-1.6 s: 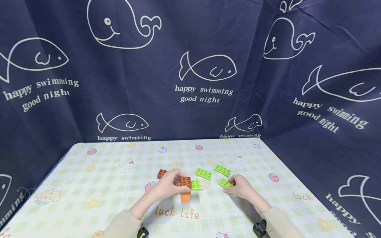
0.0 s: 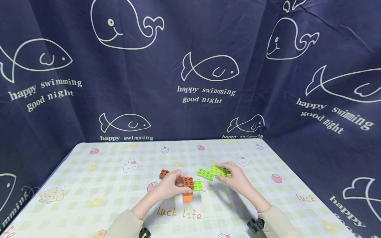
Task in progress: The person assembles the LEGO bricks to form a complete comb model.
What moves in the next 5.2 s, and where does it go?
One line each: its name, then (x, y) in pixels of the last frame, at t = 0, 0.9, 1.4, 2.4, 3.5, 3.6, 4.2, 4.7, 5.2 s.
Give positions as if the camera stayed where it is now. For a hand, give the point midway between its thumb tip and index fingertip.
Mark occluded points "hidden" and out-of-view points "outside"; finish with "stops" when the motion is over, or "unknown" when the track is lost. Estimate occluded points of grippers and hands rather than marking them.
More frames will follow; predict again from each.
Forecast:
lime green 2x4 LEGO plate: (218, 171) (203, 173) (199, 175) (194, 179) stops
right hand: (219, 172) (204, 174) (200, 176) (195, 181) stops

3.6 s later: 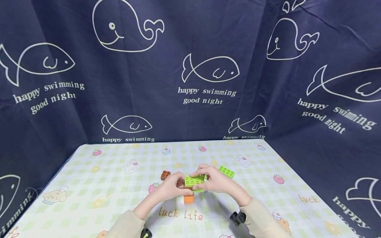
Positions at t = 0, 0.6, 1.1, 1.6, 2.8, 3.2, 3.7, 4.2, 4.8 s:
left hand: (193, 190) (192, 190) (192, 190) (192, 190) (187, 185) (184, 180) (183, 177) (183, 177) (184, 181)

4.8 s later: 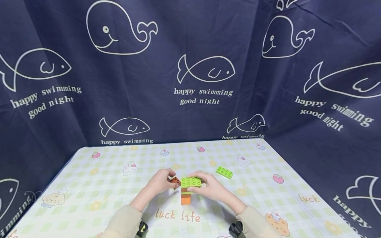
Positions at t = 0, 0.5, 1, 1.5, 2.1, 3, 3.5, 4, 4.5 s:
brown 2x2 LEGO brick: (175, 182) (174, 182) (174, 184) (173, 183) (175, 183) (175, 179) (175, 175) (177, 172) (179, 172)
left hand: (180, 182) (180, 184) (178, 184) (178, 186) (179, 185) (178, 180) (178, 177) (180, 171) (183, 172)

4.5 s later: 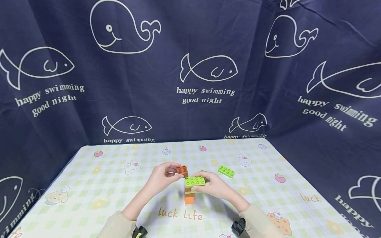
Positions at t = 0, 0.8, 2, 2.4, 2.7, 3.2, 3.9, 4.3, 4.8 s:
brown 2x2 LEGO brick: (182, 171) (188, 175) (190, 177) stops
left hand: (185, 171) (191, 175) (194, 178) stops

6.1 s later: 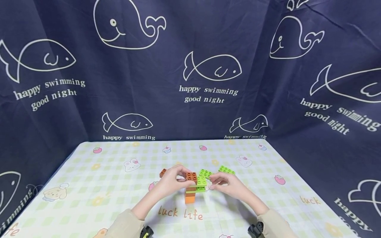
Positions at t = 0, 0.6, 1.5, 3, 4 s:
right hand: (214, 183) (216, 179) (213, 173) (210, 178) (211, 176)

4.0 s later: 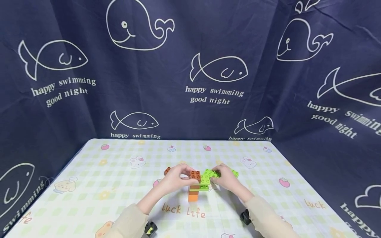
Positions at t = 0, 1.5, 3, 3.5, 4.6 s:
lime green 2x4 LEGO plate: (212, 174) (216, 163) (201, 171) stops
right hand: (215, 176) (216, 164) (204, 172) (203, 174) (203, 176)

